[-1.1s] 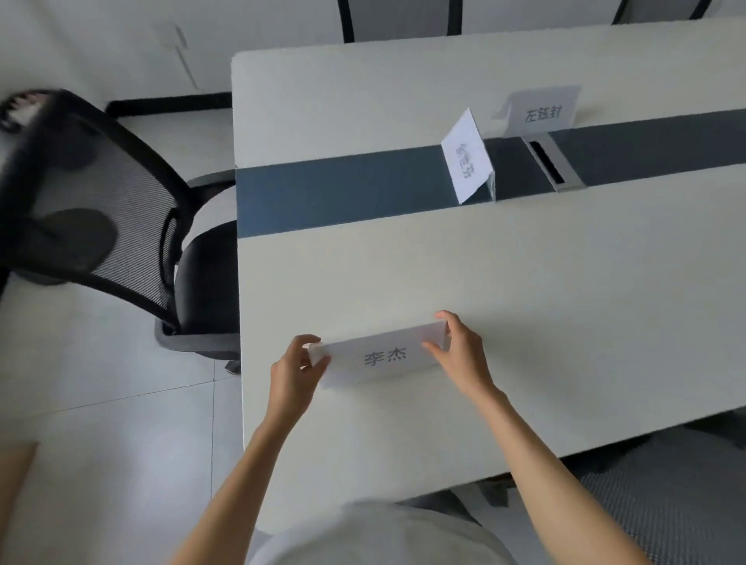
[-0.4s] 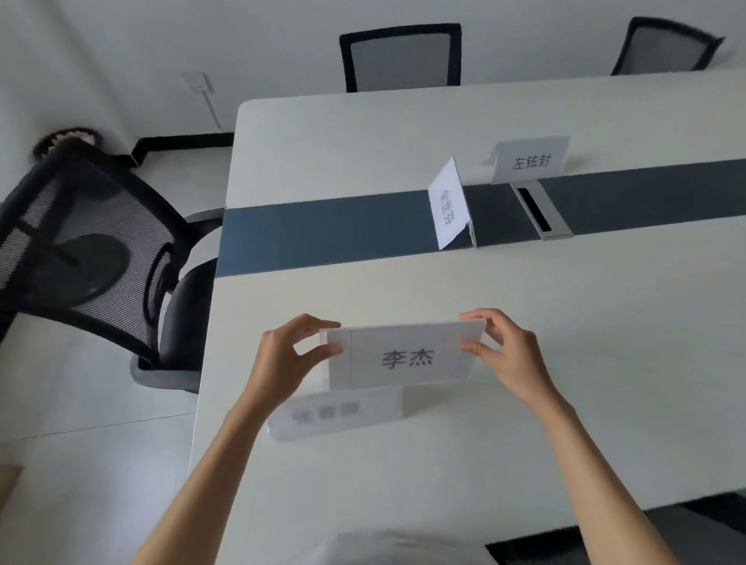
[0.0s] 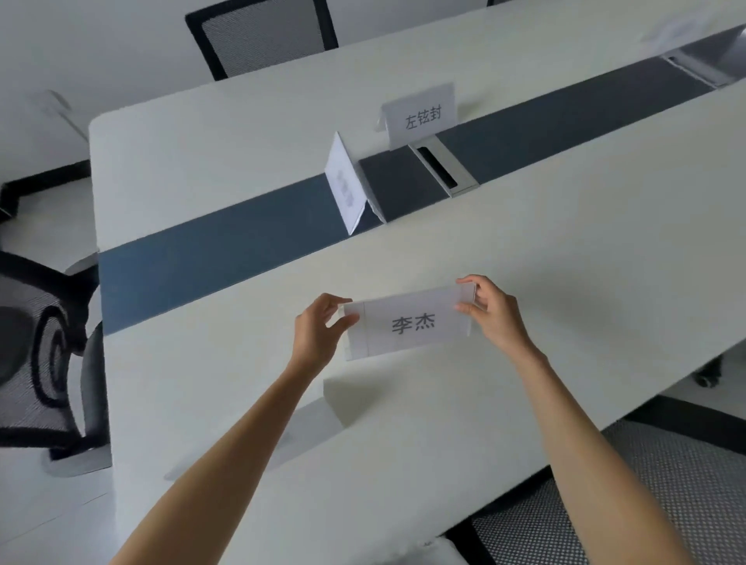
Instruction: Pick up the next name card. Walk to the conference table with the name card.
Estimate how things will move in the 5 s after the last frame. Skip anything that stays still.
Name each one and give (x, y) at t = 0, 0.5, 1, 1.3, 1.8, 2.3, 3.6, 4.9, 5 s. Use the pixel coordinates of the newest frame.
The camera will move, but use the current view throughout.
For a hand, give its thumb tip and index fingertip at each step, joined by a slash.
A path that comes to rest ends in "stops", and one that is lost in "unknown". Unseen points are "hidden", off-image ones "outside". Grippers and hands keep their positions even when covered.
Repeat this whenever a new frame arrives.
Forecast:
white name card reading 李杰: (410, 322) (427, 318) (450, 287) (467, 241) (482, 205) (485, 200) (490, 192) stops
white name card reading 张春源: (291, 433) (291, 433) (291, 433) hidden hidden hidden (253, 464) outside outside
left hand: (356, 314)/(351, 304) (377, 316)/(359, 297) (407, 329)/(398, 294) (441, 282)/(424, 250) (461, 248)/(449, 216) (464, 243)/(453, 211) (156, 527)/(171, 506) outside outside
right hand: (455, 309)/(458, 287) (478, 308)/(494, 286) (503, 301)/(509, 270) (517, 254)/(523, 229) (524, 219)/(526, 196) (527, 218)/(528, 190) (303, 466)/(300, 421) outside outside

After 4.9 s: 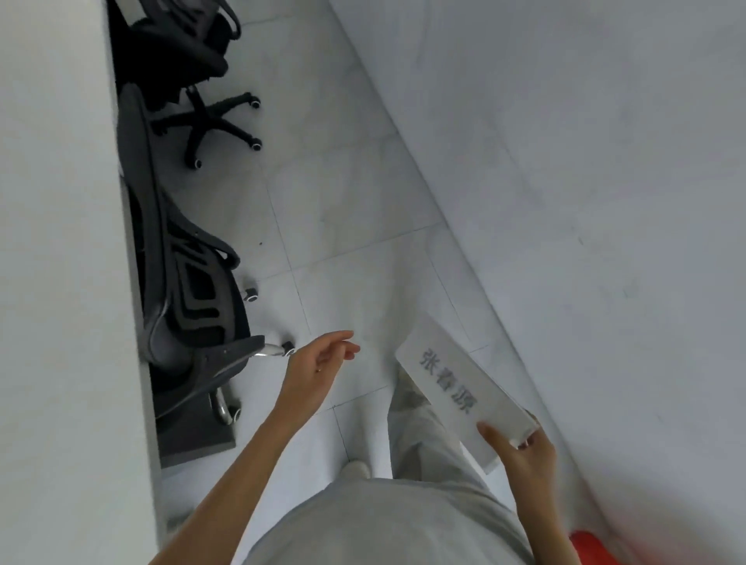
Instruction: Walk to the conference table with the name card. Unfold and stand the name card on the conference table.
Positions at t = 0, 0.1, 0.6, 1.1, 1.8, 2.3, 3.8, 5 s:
white name card reading 张春源: (459, 390) (469, 351) (388, 134) (328, 34) outside outside outside outside
left hand: (342, 346)/(357, 335) (371, 311)/(385, 300) (338, 219)/(347, 201) (247, 21)/(252, 5) (96, 4)/outside outside outside outside
right hand: (474, 430)/(495, 411) (485, 387)/(503, 365) (417, 144)/(422, 121) (346, 17)/(352, 29) outside outside outside outside

